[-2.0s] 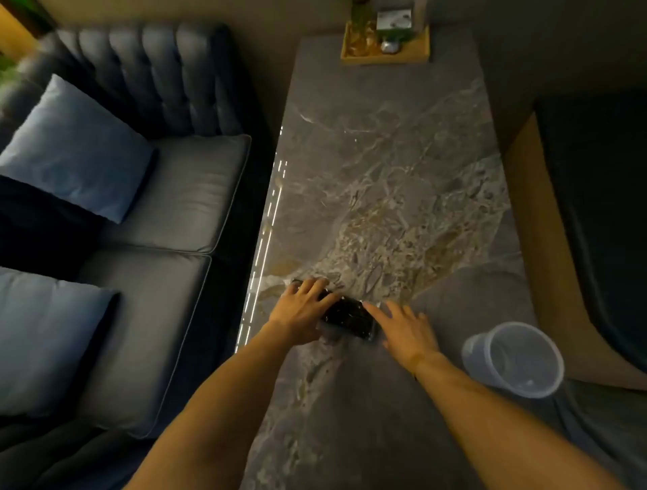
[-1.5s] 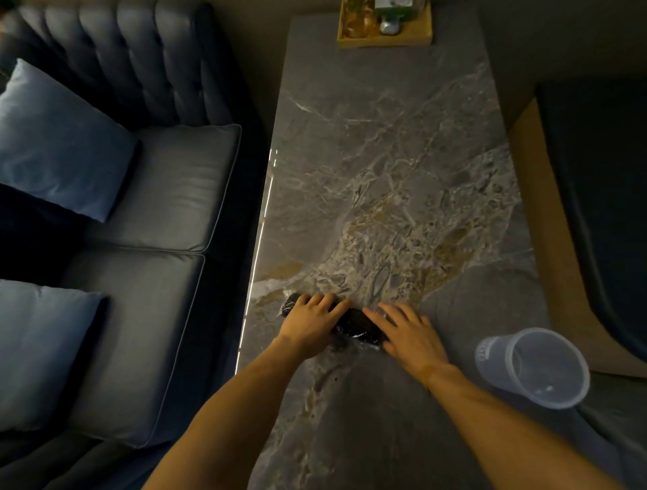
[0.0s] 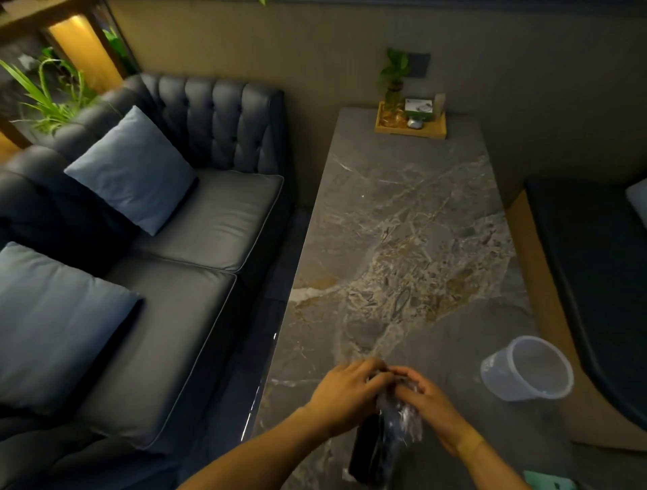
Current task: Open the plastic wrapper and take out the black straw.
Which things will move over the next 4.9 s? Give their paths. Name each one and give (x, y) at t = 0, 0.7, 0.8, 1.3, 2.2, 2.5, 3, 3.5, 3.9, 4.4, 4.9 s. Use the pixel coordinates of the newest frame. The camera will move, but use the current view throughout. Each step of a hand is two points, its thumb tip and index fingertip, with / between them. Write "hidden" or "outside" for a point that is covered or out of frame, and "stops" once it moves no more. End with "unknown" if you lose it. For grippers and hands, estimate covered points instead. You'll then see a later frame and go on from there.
clear plastic wrapper: (392, 426) (423, 440) (425, 441) (423, 439) (431, 402) (425, 396) (424, 406) (438, 404) (434, 411) (455, 368) (446, 359)
bundle of black straws: (372, 443) (411, 457) (411, 449) (412, 451) (414, 419) (408, 407) (406, 405) (423, 395) (435, 386) (446, 359) (442, 352)
left hand: (387, 398)/(396, 374) (413, 388)/(410, 386) (415, 384)/(415, 386) (413, 380)/(413, 382) (413, 354)/(412, 365) (404, 347)/(408, 357) (407, 343)/(410, 351) (424, 335)/(420, 331) (457, 352)/(449, 335) (423, 328)/(433, 324) (400, 318)/(407, 316)
right hand: (391, 388)/(384, 373) (431, 448)/(413, 382) (428, 423)/(418, 378) (439, 400)/(423, 374) (477, 353)/(465, 345) (456, 382)/(447, 370) (471, 394)/(455, 372) (468, 354)/(460, 356) (457, 347)/(446, 349) (490, 333)/(487, 342) (495, 331)/(500, 335)

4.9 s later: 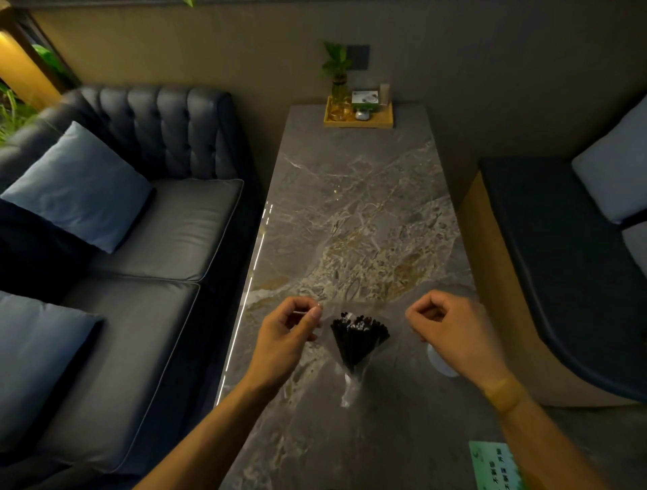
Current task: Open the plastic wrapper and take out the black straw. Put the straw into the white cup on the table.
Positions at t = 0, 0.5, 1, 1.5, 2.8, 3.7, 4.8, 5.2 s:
clear plastic wrapper: (361, 346) (342, 359) (337, 354) (315, 331) (386, 305) (417, 305) (452, 285) (472, 279)
bundle of black straws: (357, 339) (348, 340) (347, 332) (332, 325) (361, 312) (395, 312) (429, 306) (463, 337)
left hand: (317, 311)/(323, 308) (324, 305)/(327, 305) (317, 295)/(320, 297) (297, 369)/(303, 341) (303, 289)/(301, 282) (362, 268)/(370, 267) (467, 229)/(479, 232) (520, 217)/(526, 218)
right hand: (406, 313)/(410, 316) (351, 326)/(363, 314) (354, 329)/(361, 321) (327, 291)/(331, 289) (492, 307)/(487, 306) (519, 327)/(512, 325) (525, 346)/(526, 345) (526, 354)/(527, 354)

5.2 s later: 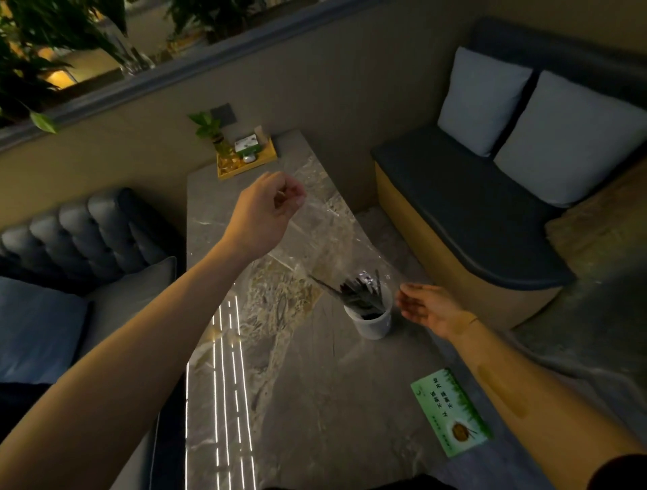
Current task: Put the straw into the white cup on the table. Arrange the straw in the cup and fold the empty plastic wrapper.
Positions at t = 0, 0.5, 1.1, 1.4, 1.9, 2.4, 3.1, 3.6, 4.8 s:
clear plastic wrapper: (332, 253) (309, 233) (237, 268) (207, 311) (236, 403) (265, 444) stops
left hand: (298, 196)/(301, 195) (270, 166)/(273, 160) (144, 231)/(144, 228) (118, 316)/(112, 316) (169, 413)/(170, 412) (206, 446)/(202, 435) (205, 450)/(201, 435) (281, 406)/(281, 386) (379, 315)/(337, 267)
right hand: (400, 290)/(400, 290) (388, 278)/(386, 278) (338, 260)/(339, 261) (286, 267)/(285, 271) (295, 369)/(297, 347) (326, 403)/(319, 394) (321, 412)/(323, 390) (378, 394)/(377, 377) (365, 321)/(355, 272)

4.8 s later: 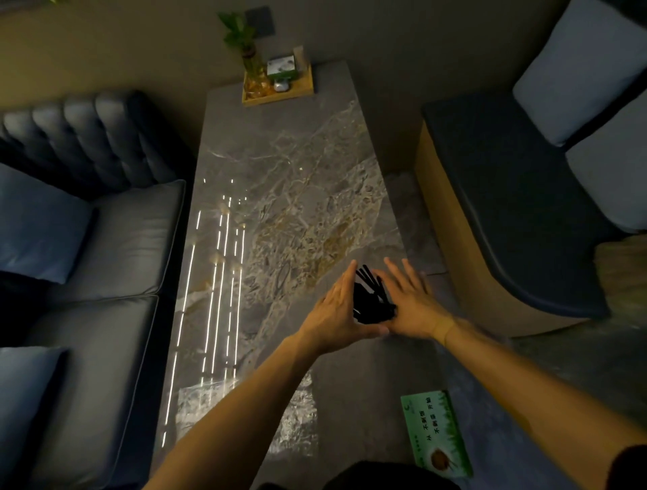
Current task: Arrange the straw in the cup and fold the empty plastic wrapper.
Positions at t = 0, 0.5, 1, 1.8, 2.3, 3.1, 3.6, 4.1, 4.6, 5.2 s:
bundle of black straws: (370, 297) (373, 298) (371, 296) (359, 302) (369, 301) (382, 309) (377, 317) (367, 314) (361, 309) (357, 306)
left hand: (390, 333)/(354, 260) (407, 326)/(357, 265) (393, 321)/(365, 267) (383, 322)/(350, 269) (383, 328)/(355, 279) (391, 322)/(375, 268) (378, 308)/(369, 290) (347, 297)/(347, 283) (351, 305)/(346, 287) (369, 321)/(344, 280)
right hand: (370, 327)/(374, 267) (366, 304)/(365, 271) (363, 298)/(367, 283) (355, 304)/(355, 288) (358, 326)/(364, 261) (371, 345)/(387, 284) (374, 348)/(383, 293) (356, 344)/(364, 278) (349, 335)/(357, 287) (348, 328)/(360, 286)

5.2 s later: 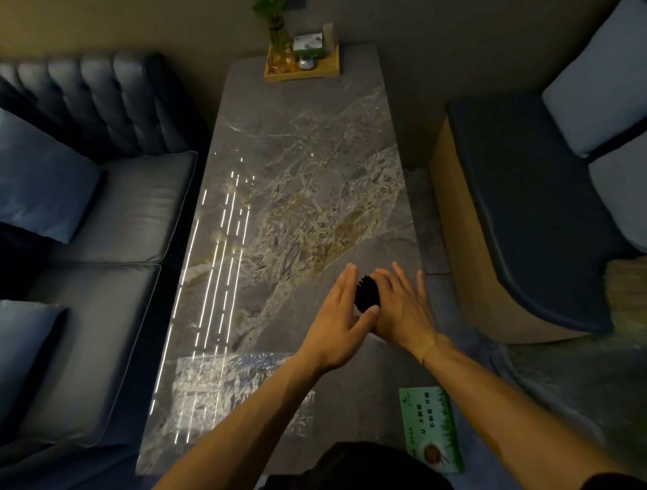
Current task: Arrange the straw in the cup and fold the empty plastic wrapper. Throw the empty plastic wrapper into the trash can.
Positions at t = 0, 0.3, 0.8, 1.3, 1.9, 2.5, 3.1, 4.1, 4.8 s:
clear plastic wrapper: (238, 392) (238, 392) (238, 392) (238, 392) (238, 392) (233, 399) (232, 403) outside outside
bundle of black straws: (367, 293) (380, 300) stops
left hand: (380, 308)/(358, 265) (391, 310)/(374, 268) (326, 341)/(322, 315) (245, 395)/(249, 370) (182, 394)/(191, 352) (198, 378)/(197, 353) (182, 381)/(179, 375) outside outside
right hand: (356, 314)/(372, 274) (365, 314)/(371, 265) (387, 342)/(415, 295) (382, 393)/(385, 374) (295, 393)/(309, 347) (293, 380)/(302, 365) (297, 363)/(298, 360) outside outside

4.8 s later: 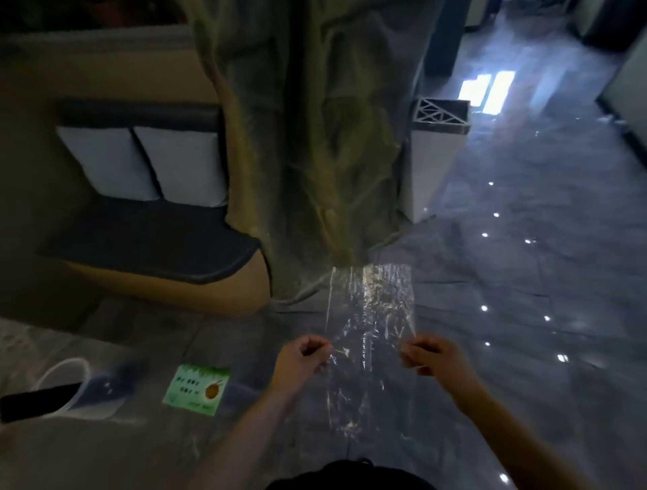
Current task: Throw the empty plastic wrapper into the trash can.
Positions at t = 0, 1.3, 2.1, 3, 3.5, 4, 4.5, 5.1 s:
clear plastic wrapper: (370, 343) (400, 230) (491, 182) (523, 134) (525, 111) (555, 94) (564, 80) (522, 60)
left hand: (330, 348)/(331, 347) (370, 219)/(372, 215) (459, 176)/(463, 171) (497, 126)/(500, 123) (503, 103)/(505, 100) (535, 87)/(537, 87) (542, 77)/(543, 77) (504, 64)/(504, 65)
right hand: (406, 348)/(404, 348) (428, 236)/(427, 237) (523, 186)/(522, 185) (552, 132)/(552, 132) (551, 110)/(552, 110) (581, 94)/(582, 91) (587, 80)/(587, 77) (543, 53)/(542, 51)

